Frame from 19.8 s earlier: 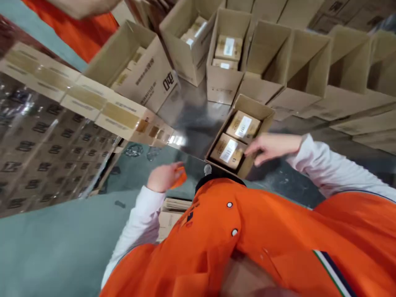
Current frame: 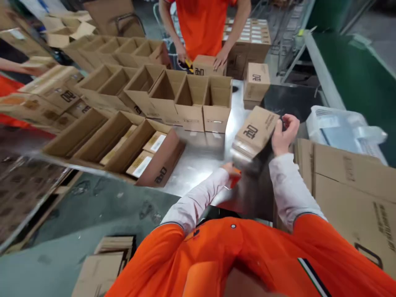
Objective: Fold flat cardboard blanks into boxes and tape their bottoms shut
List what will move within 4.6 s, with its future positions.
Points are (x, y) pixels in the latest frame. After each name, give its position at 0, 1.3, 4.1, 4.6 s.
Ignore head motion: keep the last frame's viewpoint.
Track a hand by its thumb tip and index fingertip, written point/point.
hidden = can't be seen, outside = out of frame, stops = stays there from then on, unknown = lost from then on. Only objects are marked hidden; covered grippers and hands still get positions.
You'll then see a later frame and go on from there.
orange tape dispenser: (235, 175) (121, 205) hidden hidden
cardboard box with two packets: (255, 133) (252, 96) stops
cardboard box with two packets: (150, 153) (172, 169) (182, 166) (213, 150)
left hand: (239, 174)/(236, 167) (130, 210)/(120, 185) unknown
right hand: (280, 119)/(281, 112) (161, 181)/(174, 161) (165, 141)/(184, 143) unknown

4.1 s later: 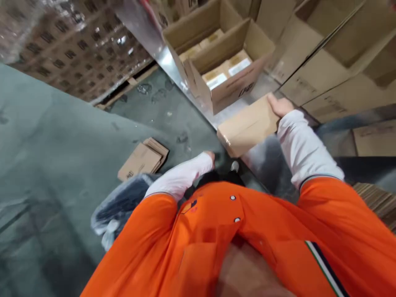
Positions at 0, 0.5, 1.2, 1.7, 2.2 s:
orange tape dispenser: hidden hidden (213, 131) (207, 115) (197, 109)
cardboard box with two packets: (249, 125) (293, 132) (390, 146) stops
cardboard box with two packets: (232, 68) (232, 68) (232, 68) (237, 79) (234, 94)

